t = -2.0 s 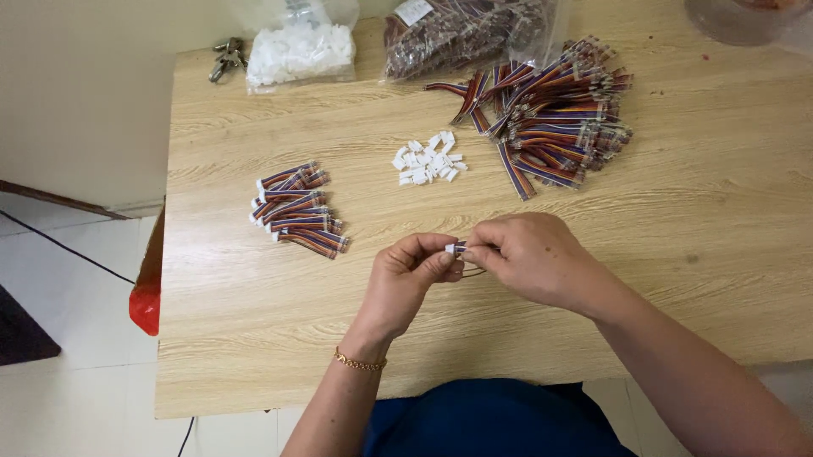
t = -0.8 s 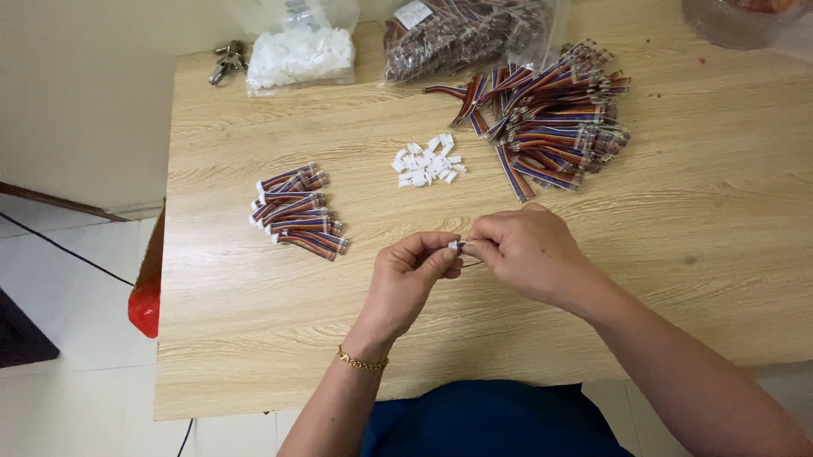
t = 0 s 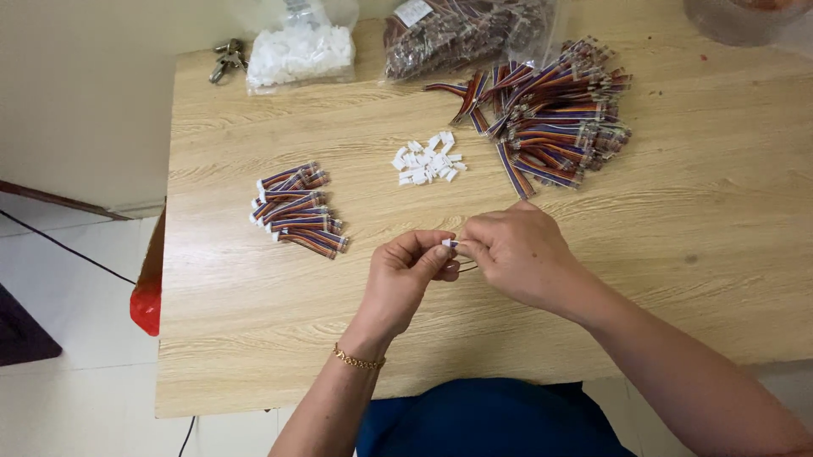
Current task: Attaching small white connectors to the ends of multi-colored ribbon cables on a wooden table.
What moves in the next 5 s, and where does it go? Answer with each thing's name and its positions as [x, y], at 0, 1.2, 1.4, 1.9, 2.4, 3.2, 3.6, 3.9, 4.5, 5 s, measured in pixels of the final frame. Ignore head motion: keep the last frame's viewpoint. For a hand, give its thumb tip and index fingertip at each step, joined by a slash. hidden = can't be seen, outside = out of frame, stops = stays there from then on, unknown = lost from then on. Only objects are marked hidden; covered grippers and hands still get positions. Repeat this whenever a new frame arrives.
multi-colored ribbon cable: [465, 245] [460, 222] [458, 225] [461, 226] [460, 223] [463, 228] [469, 234] [465, 235] stops
small white connector: [447, 244] [416, 209] [412, 212] [417, 213] [427, 211] [439, 218] [443, 223] [439, 225] [444, 236] [442, 239]
left hand: [445, 248]/[451, 238] [445, 232]/[451, 232] [441, 227]/[447, 232] [427, 222]/[433, 231] [432, 227]/[437, 231] [436, 230]/[447, 233] [429, 220]/[433, 213] [434, 226]/[440, 225] [439, 234]/[448, 223] [438, 237]/[447, 226]
right hand: [468, 240]/[479, 255] [465, 230]/[467, 234] [464, 239]/[465, 239] [474, 236]/[475, 239] [464, 224]/[465, 198] [455, 236]/[458, 243] [457, 247]/[463, 253] [461, 254]/[465, 258] [469, 243]/[474, 247] [464, 246]/[474, 252]

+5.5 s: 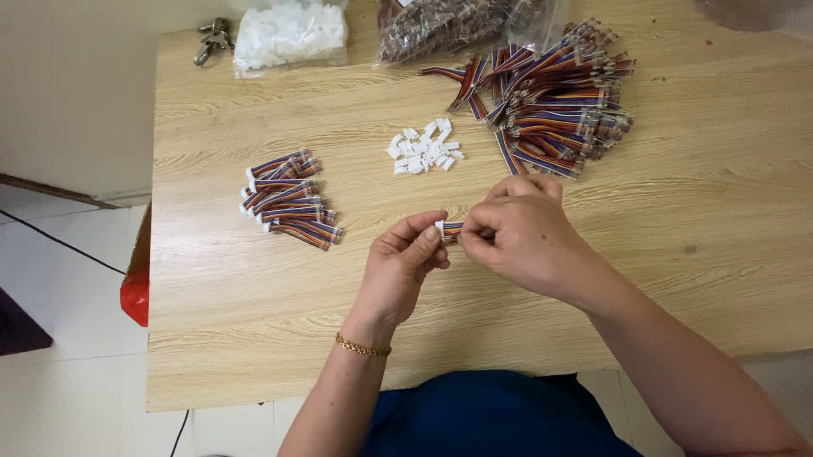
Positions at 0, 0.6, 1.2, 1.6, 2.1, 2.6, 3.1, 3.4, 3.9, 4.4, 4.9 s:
multi-colored ribbon cable: [460, 231] [460, 228] [458, 226] [459, 228] [460, 228] [457, 230] [457, 228] [344, 184] hidden hidden hidden
small white connector: [440, 230] [439, 226] [438, 224] [441, 226] [442, 226] [441, 228] [442, 226] [305, 190] hidden hidden hidden
multi-colored ribbon cable: [456, 240] [456, 240] [456, 240] [456, 240] [456, 240] [456, 240] [456, 240] [456, 240] [469, 236] [483, 230] [480, 238]
left hand: [437, 229]/[443, 216] [437, 228]/[445, 214] [437, 227]/[441, 209] [440, 229]/[443, 213] [440, 232]/[443, 213] [440, 234]/[443, 217] [441, 233]/[442, 216] [307, 195]/[303, 181] [343, 211]/[336, 193] [484, 244]/[485, 239] [488, 227]/[490, 237]
right hand: [465, 239]/[472, 243] [464, 234]/[473, 240] [461, 234]/[470, 243] [464, 237]/[471, 245] [463, 237]/[472, 248] [463, 237]/[472, 244] [462, 236]/[469, 241] [497, 192]/[492, 179] [489, 247]/[493, 228] [500, 230]/[495, 215] [491, 204]/[487, 187]

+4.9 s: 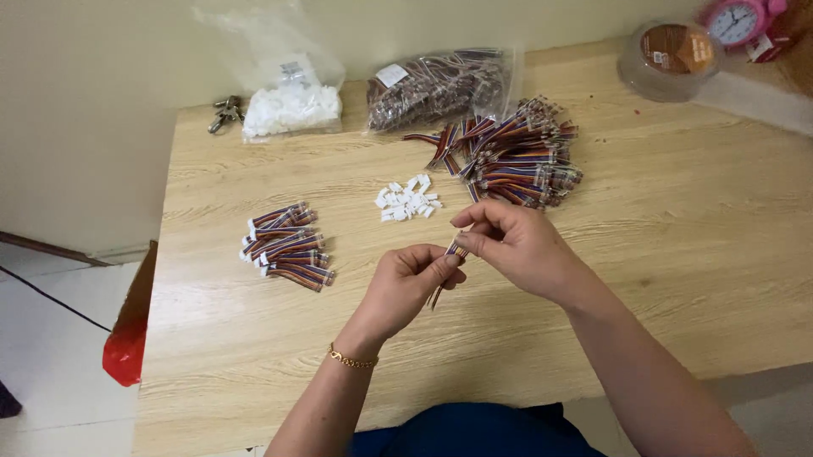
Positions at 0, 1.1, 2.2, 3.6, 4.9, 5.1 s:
multi-colored ribbon cable: [448, 264] [468, 242] [446, 277] [459, 258] [453, 277] [452, 276]
small white connector: hidden hidden hidden [429, 247] [429, 273] [430, 273]
left hand: [458, 258]/[461, 268] [436, 256]/[443, 261] [438, 275]/[436, 276] [429, 249]/[431, 238] [419, 272]/[426, 259] [419, 271]/[428, 260]
right hand: [460, 239]/[456, 225] [496, 223]/[497, 200] [446, 274]/[453, 278] [458, 254]/[460, 261] [453, 274]/[459, 284] [452, 274]/[458, 285]

